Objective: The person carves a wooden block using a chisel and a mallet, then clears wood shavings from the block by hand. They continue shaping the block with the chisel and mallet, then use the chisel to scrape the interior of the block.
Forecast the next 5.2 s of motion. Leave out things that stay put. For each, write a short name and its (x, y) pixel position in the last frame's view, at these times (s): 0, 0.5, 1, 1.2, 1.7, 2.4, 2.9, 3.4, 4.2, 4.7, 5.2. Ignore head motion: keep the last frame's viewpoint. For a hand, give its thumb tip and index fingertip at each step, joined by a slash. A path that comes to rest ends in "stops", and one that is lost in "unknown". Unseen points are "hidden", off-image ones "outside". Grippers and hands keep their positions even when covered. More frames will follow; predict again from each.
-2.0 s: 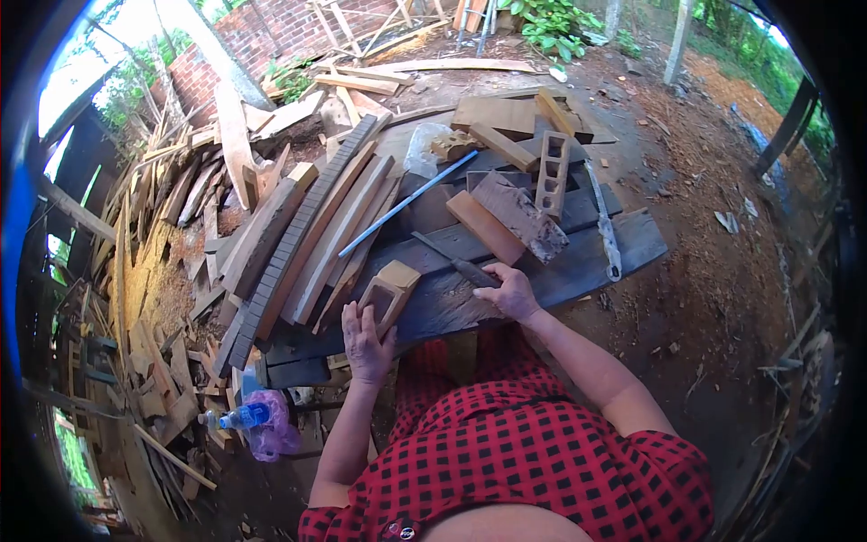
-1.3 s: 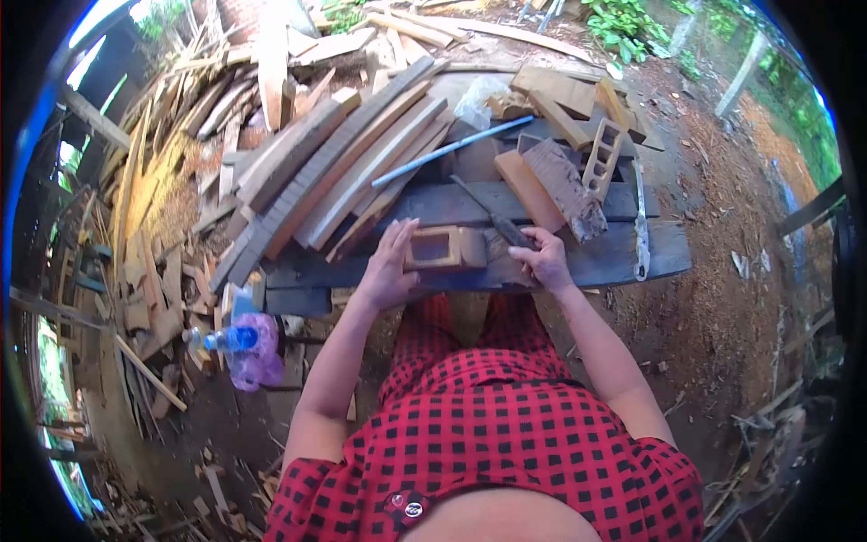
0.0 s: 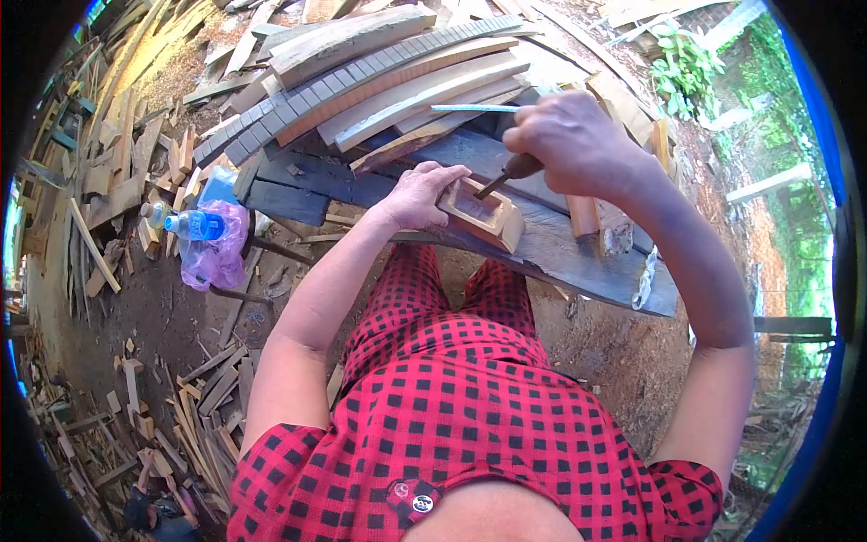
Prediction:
chisel with dark handle: (512, 169) (518, 148) (513, 137) (515, 139) (518, 137) (519, 142) stops
small reddish-brown wooden block: (583, 206) (583, 206) (583, 206) (573, 177) (566, 186) (678, 74) (752, 135) (584, 160) (583, 192) stops
large rough grey wooden block: (615, 221) (615, 221) (615, 221) (615, 221) (615, 221) (615, 221) (615, 221) (615, 221) (605, 197) (759, 150) (769, 153)
left hand: (442, 222)/(466, 173) (549, 166)/(540, 147) (545, 157)/(527, 146) (549, 160)/(530, 148) (549, 161)/(534, 148) (552, 164)/(532, 153) (551, 165)/(532, 157) stops
right hand: (540, 154)/(535, 157) (516, 120)/(519, 104) (557, 205)/(582, 175) (557, 198)/(582, 171) (558, 205)/(583, 176) (650, 105)/(660, 55) (713, 79)/(701, 58) (560, 179)/(573, 169) (595, 231)/(633, 197) (741, 162)/(732, 113) (725, 100)/(724, 23)

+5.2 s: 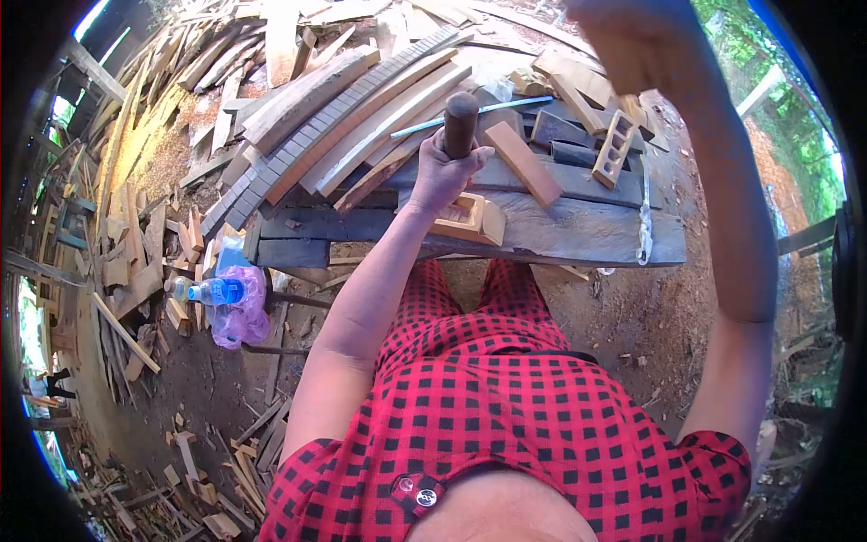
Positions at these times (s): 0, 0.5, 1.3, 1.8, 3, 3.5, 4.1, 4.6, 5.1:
chisel with dark handle: (457, 145) (459, 148) (463, 152) (466, 151) (469, 149) (471, 153) stops
large rough grey wooden block: (626, 34) (635, 30) (490, 81) (501, 51) (539, 63) (509, 112) (514, 108) (516, 116) (543, 118)
left hand: (491, 153)/(476, 155) (494, 155)/(478, 157) (499, 158)/(482, 159) (500, 157)/(482, 157) (504, 159)/(486, 158) (506, 161)/(488, 160) (504, 164)/(489, 159) stops
right hand: (567, 16)/outside outside (532, 118)/(512, 55) (551, 88)/(553, 41) (546, 125)/(528, 53) (552, 144)/(536, 76) (561, 162)/(546, 76) (568, 176)/(550, 84) (579, 182)/(571, 99)

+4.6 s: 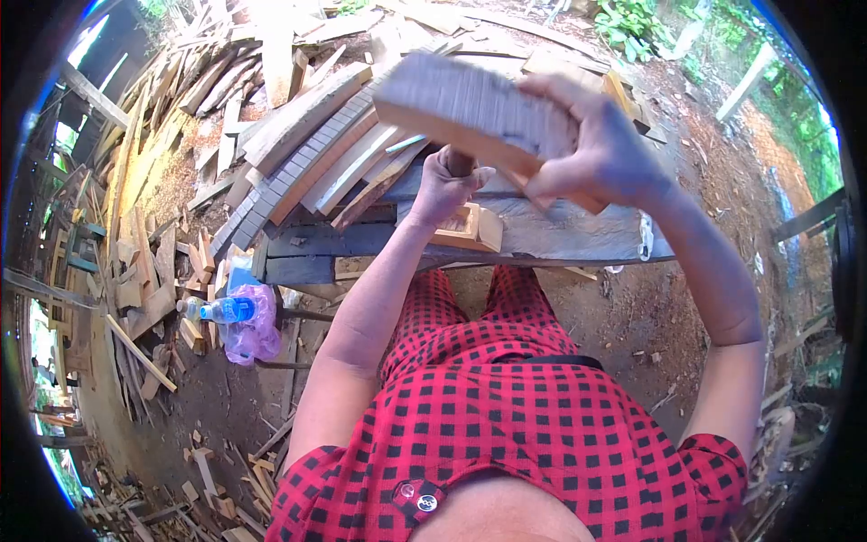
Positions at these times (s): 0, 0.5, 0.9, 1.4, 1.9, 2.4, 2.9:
large rough grey wooden block: (488, 125) (516, 123) (572, 170) (575, 179) stops
left hand: (493, 172)/(477, 169) (492, 176)/(476, 172) (494, 178)/(478, 179) (485, 178)/(476, 169) (472, 235)/(430, 190) (476, 242)/(438, 198) (474, 242)/(442, 197)
right hand: (544, 179)/(521, 89) (556, 184)/(547, 101) (575, 198)/(590, 166) (435, 172)/(446, 130) (446, 160)/(463, 151) (445, 161)/(460, 149) (443, 157)/(456, 149)

